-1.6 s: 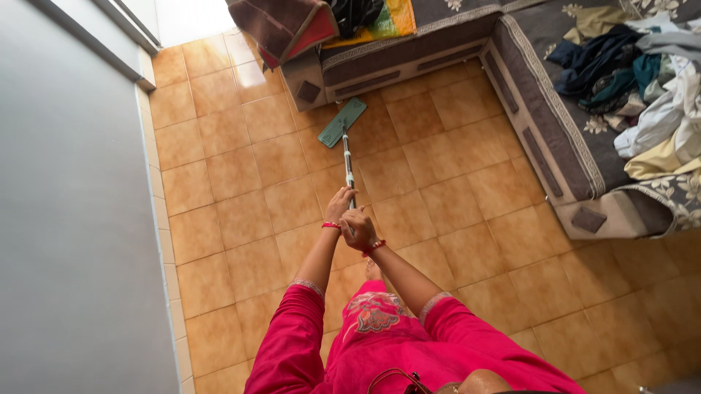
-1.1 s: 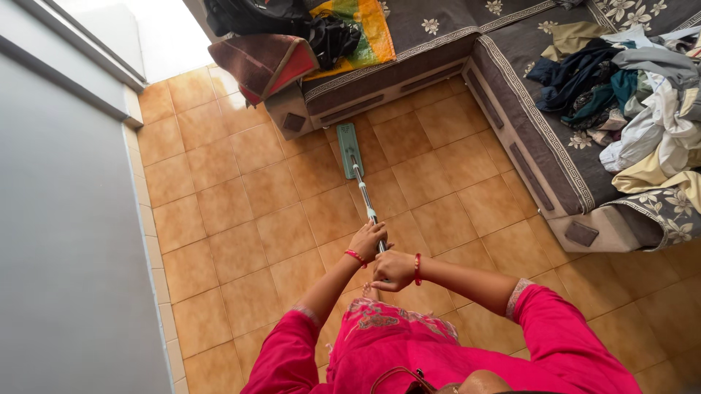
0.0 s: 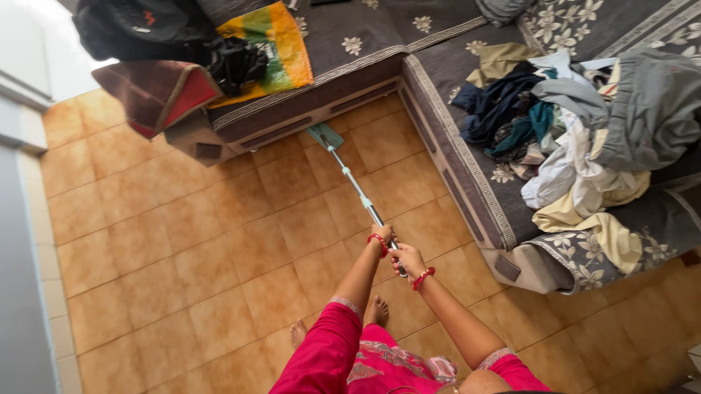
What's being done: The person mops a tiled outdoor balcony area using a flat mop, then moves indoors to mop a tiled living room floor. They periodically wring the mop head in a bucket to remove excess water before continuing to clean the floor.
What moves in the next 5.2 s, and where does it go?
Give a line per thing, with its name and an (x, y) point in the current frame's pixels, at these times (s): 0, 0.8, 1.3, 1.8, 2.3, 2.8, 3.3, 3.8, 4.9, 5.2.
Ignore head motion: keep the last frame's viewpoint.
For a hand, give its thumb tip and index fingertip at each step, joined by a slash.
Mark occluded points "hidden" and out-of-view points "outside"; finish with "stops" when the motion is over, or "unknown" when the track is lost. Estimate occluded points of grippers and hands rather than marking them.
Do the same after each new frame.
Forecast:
teal flat mop with steel handle: (352, 178) (365, 180) (291, 228) (268, 242) (220, 289) (210, 267) (363, 235) (419, 242) (370, 330) (270, 332)
left hand: (394, 222)/(392, 225) (397, 224)/(396, 226) (333, 268)/(326, 273) (278, 295)/(264, 275) (291, 346)/(289, 338) (269, 294)/(245, 292) (407, 290)/(379, 275) (430, 299)/(409, 280) (375, 389)/(366, 351) (294, 382)/(277, 355)
right hand: (389, 248)/(390, 250) (398, 241)/(393, 240) (337, 295)/(332, 299) (304, 307)/(306, 291) (290, 371)/(286, 338) (263, 321)/(259, 301) (408, 314)/(407, 303) (422, 331)/(423, 330) outside/(364, 388) outside

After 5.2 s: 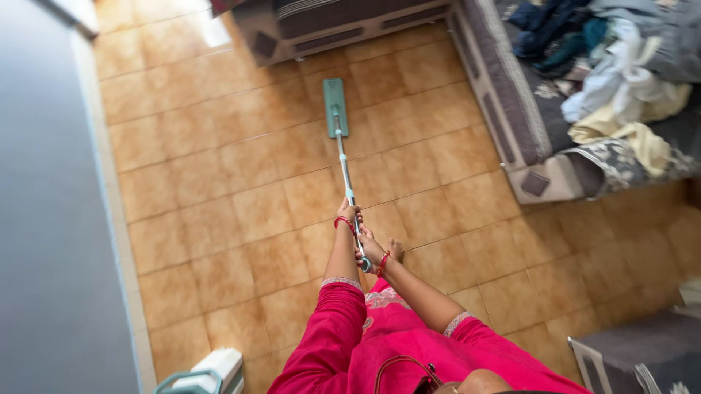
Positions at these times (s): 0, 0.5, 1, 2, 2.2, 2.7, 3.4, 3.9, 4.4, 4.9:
teal flat mop with steel handle: (344, 162) (208, 282) (273, 257) (451, 277) (377, 278) (191, 387) outside outside outside outside
left hand: (364, 201)/(346, 186) (250, 285)/(224, 289) (324, 273)/(294, 272) (452, 328)/(437, 301) (396, 331)/(380, 307) outside outside outside outside outside
right hand: (357, 233)/(357, 224) (275, 311)/(265, 303) (347, 290)/(336, 283) (444, 360)/(441, 343) (394, 367)/(391, 350) outside outside (337, 392)/(335, 359) (434, 351)/(425, 353) (322, 344)/(312, 353)

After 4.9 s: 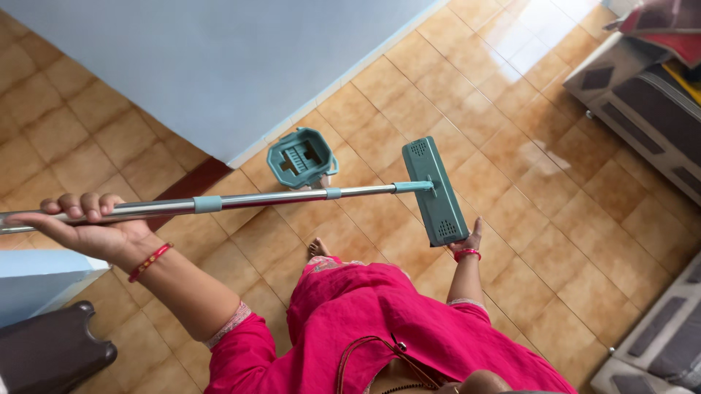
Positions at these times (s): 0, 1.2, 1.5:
teal flat mop with steel handle: (252, 200) (204, 140) (215, 89)
left hand: (14, 227)/(58, 209) (159, 87)/(160, 97) (232, 73)/(235, 81)
right hand: (481, 213)/(453, 213) (308, 127)/(307, 120) (313, 107)/(314, 105)

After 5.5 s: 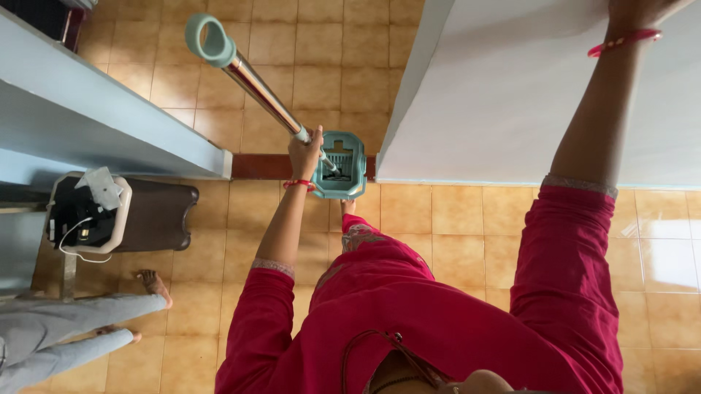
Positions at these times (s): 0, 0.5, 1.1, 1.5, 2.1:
teal flat mop with steel handle: (296, 129) (301, 58) (313, 71) outside outside
teal and white mop bucket: (338, 166) (316, 108) (304, 85) (294, 34) outside
left hand: (320, 127)/(316, 138) (319, 71)/(313, 81) (322, 78)/(317, 83) outside outside

